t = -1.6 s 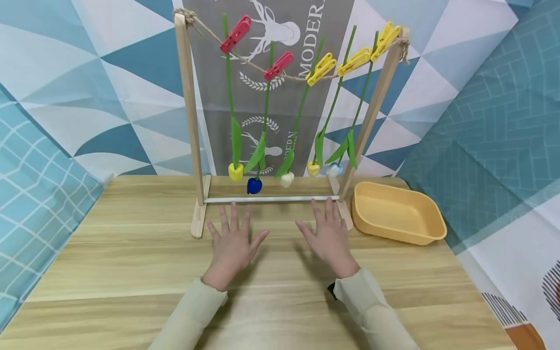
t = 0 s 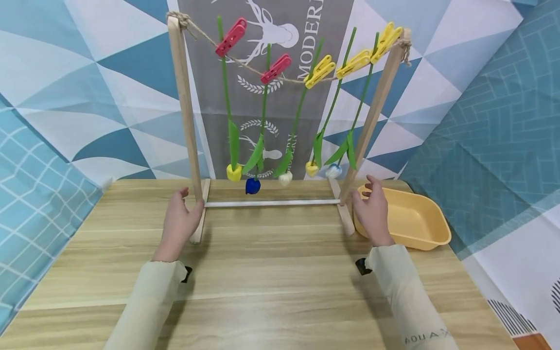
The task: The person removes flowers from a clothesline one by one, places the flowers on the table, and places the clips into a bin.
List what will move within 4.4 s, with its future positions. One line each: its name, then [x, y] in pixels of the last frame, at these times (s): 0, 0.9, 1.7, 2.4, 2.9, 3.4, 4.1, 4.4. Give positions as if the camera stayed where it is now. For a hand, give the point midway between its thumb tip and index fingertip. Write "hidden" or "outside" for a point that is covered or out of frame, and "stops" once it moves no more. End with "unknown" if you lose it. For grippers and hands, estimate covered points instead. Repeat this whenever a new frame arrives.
left hand: [185, 193] [187, 177] [194, 178] [195, 186] [195, 188] stops
right hand: [358, 182] [358, 168] [351, 166] [350, 167] [350, 168] [353, 169] [353, 172] [353, 175]

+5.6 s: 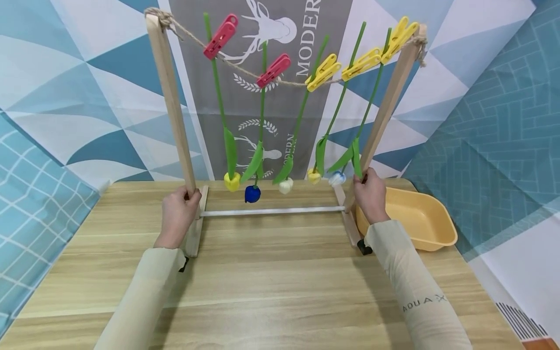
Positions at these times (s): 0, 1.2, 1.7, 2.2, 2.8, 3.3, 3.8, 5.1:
left hand: [189, 197] [184, 196] [188, 192] [188, 189] [188, 186] [189, 185] [188, 183] [193, 177]
right hand: [354, 174] [361, 181] [352, 179] [341, 179] [331, 179] [322, 179] [314, 178] [305, 174]

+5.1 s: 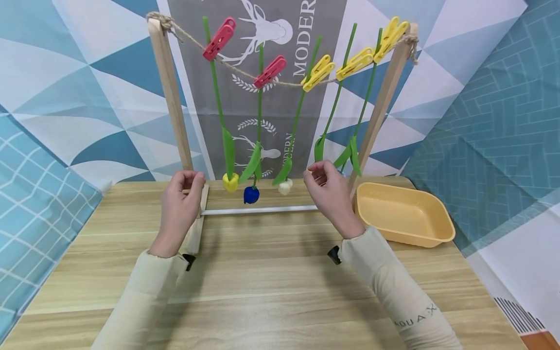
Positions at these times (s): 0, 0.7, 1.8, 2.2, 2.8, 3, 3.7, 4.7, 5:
left hand: [193, 176] [197, 166] [203, 144] [205, 137] [207, 123] [208, 119] [209, 107] [215, 97] [213, 96]
right hand: [303, 171] [295, 165] [268, 147] [260, 139] [246, 124] [242, 116] [230, 79] [219, 21] [215, 23]

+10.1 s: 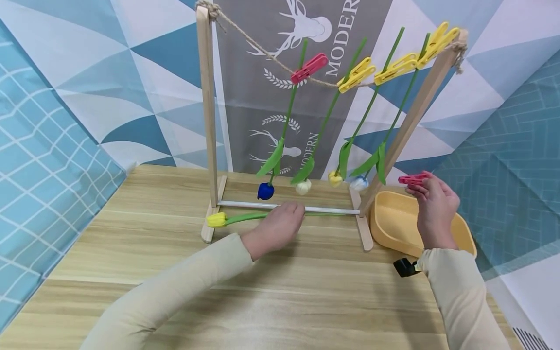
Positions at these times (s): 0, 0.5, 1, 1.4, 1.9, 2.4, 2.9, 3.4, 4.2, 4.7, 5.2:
bright yellow tulip: [278, 214] [279, 219] [278, 225] [280, 229] [281, 234] [281, 236] stops
red clothespin: [414, 179] [412, 194] [408, 204] [403, 208] [398, 212] [387, 217] [384, 221] [385, 222] [389, 226] stops
left hand: [296, 217] [298, 222] [297, 230] [299, 236] [299, 240] [299, 244] stops
right hand: [420, 172] [419, 190] [415, 202] [411, 206] [404, 209] [388, 214] [381, 219] [380, 222] [387, 234] stops

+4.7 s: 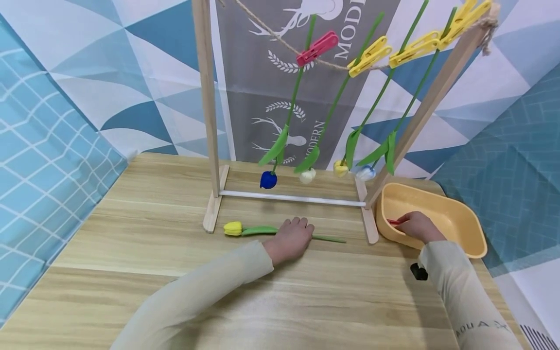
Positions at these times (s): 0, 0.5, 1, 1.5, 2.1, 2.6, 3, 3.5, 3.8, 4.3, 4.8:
left hand: [304, 239] [303, 239] [299, 235] [290, 224] [275, 206] [255, 181] [247, 169] [248, 158] [250, 150] [255, 146] [259, 136]
right hand: [396, 229] [396, 226] [385, 209] [360, 204] [346, 199] [338, 186] [332, 176] [323, 164] [324, 154] [323, 147] [321, 139]

